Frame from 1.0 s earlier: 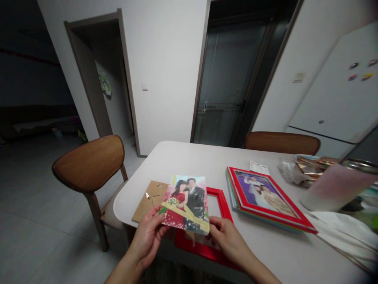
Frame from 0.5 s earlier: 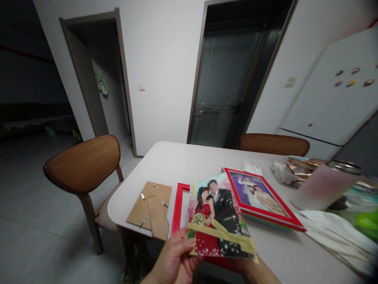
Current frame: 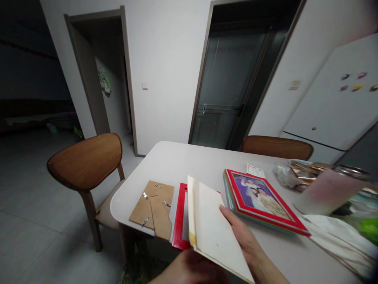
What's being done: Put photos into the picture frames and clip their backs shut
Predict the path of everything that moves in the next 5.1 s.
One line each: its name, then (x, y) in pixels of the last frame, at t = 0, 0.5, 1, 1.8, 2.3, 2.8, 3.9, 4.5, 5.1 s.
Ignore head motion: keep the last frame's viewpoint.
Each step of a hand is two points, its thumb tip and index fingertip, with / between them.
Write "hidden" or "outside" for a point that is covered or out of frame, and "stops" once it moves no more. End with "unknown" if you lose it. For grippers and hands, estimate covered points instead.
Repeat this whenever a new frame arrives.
wedding photo of couple in red dress and dark suit: (214, 229) (206, 219) (206, 216) (200, 217) (205, 220) hidden hidden hidden hidden
red picture frame: (188, 217) (188, 217) (188, 217) (188, 217) (188, 217) (188, 217) (203, 216) (203, 217) (203, 220)
brown backing board with metal clips: (154, 207) (154, 207) (154, 207) (154, 207) (155, 207) (208, 216) (204, 212) (203, 213) (201, 218)
left hand: (220, 271)/(225, 263) (189, 240)/(191, 220) (193, 241)/(195, 223) (179, 235)/(184, 215) (143, 228)/(146, 210) (199, 245)/(199, 221) (202, 260)/(195, 242) (199, 263)/(195, 239) (200, 264)/(195, 240)
right hand: (214, 207)/(208, 205) (213, 205)/(209, 199) (213, 203)/(208, 198) (201, 213)/(201, 206) (157, 229)/(153, 209) (220, 242)/(213, 226) (211, 237)/(204, 229) (196, 217)/(188, 208) (196, 192)/(196, 195)

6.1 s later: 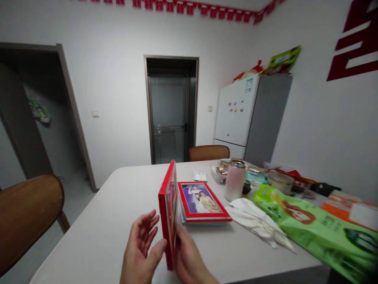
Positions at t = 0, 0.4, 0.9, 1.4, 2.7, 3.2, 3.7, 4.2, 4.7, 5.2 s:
wedding photo of couple in red dress and dark suit: hidden (201, 193) (190, 195) (161, 186) (164, 186) (186, 206) hidden hidden hidden hidden
red picture frame: (182, 217) (203, 196) (191, 196) (162, 188) (165, 189) (188, 207) (188, 246) (179, 244) (175, 251) (169, 249)
brown backing board with metal clips: hidden hidden hidden hidden hidden hidden (188, 245) (179, 242) (175, 249) (167, 244)
red picture frame: (200, 200) (200, 200) (193, 216) (163, 204) (162, 189) stops
left hand: (162, 237)/(151, 219) (192, 208)/(188, 202) (177, 222)/(172, 202) (146, 197)/(144, 193) (157, 209)/(161, 222) unknown

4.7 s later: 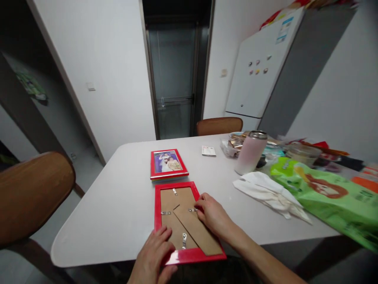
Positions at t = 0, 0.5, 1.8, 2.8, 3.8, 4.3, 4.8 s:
wedding photo of couple in red dress and dark suit: hidden hidden hidden (186, 215) (157, 219) (160, 218) (169, 204)
red picture frame: (183, 221) (177, 219) (177, 221) (187, 219) (192, 218) stops
brown backing board with metal clips: (183, 219) (174, 215) (175, 217) (134, 230) (118, 234) stops
left hand: (176, 266)/(175, 249) (174, 269)/(173, 255) (175, 269)/(174, 249) (128, 229)/(124, 213) (131, 242)/(128, 223) (159, 246)/(160, 220) (161, 214)/(160, 199)
right hand: (199, 210)/(195, 212) (183, 244)/(179, 248) (187, 226)/(182, 211) (204, 206)/(202, 190) (207, 204)/(205, 195) (170, 210)/(168, 200) (183, 198)/(177, 193)

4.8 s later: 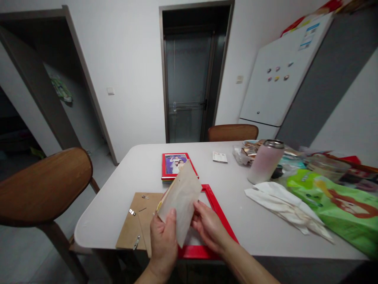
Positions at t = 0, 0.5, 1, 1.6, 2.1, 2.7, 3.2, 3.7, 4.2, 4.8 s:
wedding photo of couple in red dress and dark suit: (180, 201) (201, 213) (197, 216) (196, 215) hidden hidden hidden hidden hidden hidden
red picture frame: (204, 221) (204, 221) (204, 221) (204, 221) (198, 215) (199, 216) (200, 215) (200, 217) (199, 215) (197, 216)
brown backing board with metal clips: (141, 221) (141, 221) (141, 221) (148, 216) (196, 212) (197, 213) (198, 213) (198, 215) (197, 211) (192, 212)
left hand: (174, 207)/(173, 196) (188, 247)/(188, 223) (170, 261)/(175, 228) (148, 244)/(148, 223) (193, 242)/(194, 229) (201, 261)/(195, 239) (202, 259)/(195, 236) (200, 262)/(194, 236) (197, 262)/(191, 241) (196, 262)/(190, 239)
right hand: (195, 197)/(188, 193) (209, 203)/(200, 196) (205, 201)/(206, 197) (168, 240)/(159, 218) (220, 236)/(208, 220) (214, 209)/(209, 208) (215, 210)/(210, 213) (218, 230)/(210, 221) (200, 237)/(197, 239) (208, 250)/(197, 248)

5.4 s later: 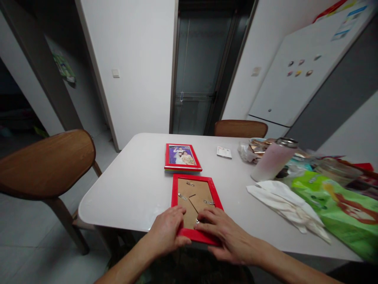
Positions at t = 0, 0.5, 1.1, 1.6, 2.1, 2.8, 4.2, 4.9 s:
wedding photo of couple in red dress and dark suit: hidden hidden hidden hidden (224, 191) (240, 189) (238, 191) (238, 191)
red picture frame: (197, 206) (198, 207) (198, 210) (200, 210) (221, 196) (241, 191) stops
red picture frame: (181, 156) (181, 156) (181, 156) (181, 156) (181, 156) (181, 156) (183, 209) (183, 208)
left hand: (192, 247)/(187, 226) (191, 248)/(188, 224) (192, 249)/(189, 219) (200, 250)/(201, 224) (228, 219)/(214, 204) (223, 209)/(222, 193) (199, 245)/(210, 230) (174, 248)/(175, 224)
right hand: (211, 247)/(196, 232) (185, 202)/(181, 204) (190, 180)/(192, 184) (208, 181)/(204, 183) (230, 203)/(221, 192) (248, 180)/(244, 181) (201, 207)/(197, 195) (197, 198)/(194, 198)

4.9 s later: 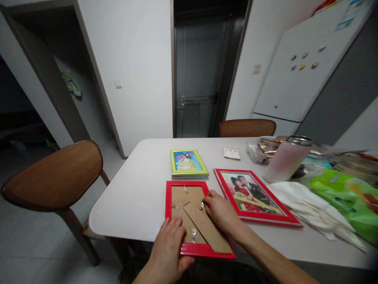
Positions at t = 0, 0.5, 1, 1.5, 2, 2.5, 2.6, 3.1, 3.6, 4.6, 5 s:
red picture frame: (194, 216) (191, 215) (192, 217) (191, 215) (198, 242) (196, 216) (197, 214) (197, 213) (199, 214) (198, 221) (198, 221)
purple wedding photo with cream printed back: (189, 160) (189, 160) (189, 160) (189, 160) (189, 160) (189, 160) (196, 211) (181, 189) (168, 210) (199, 205) (198, 208)
brown backing board with metal clips: (194, 215) (189, 209) (190, 216) (189, 212) (175, 203) (139, 211) (140, 214) (130, 217) stops
left hand: (188, 260)/(187, 233) (188, 261)/(188, 238) (191, 261)/(186, 242) (192, 259)/(186, 239) (164, 209)/(160, 195) (127, 212)/(125, 201) (139, 214)/(137, 200) (180, 218)/(184, 195) (148, 226)/(149, 210) (177, 209)/(171, 193) (185, 241)/(186, 220)
right hand: (208, 204)/(204, 205) (188, 228)/(183, 228) (182, 193)/(183, 195) (194, 223)/(192, 208) (191, 211)/(186, 197) (215, 210)/(213, 193) (215, 206)/(215, 189) (210, 202)/(213, 185) (215, 207)/(214, 195) (208, 196)/(201, 186) (206, 196)/(199, 191)

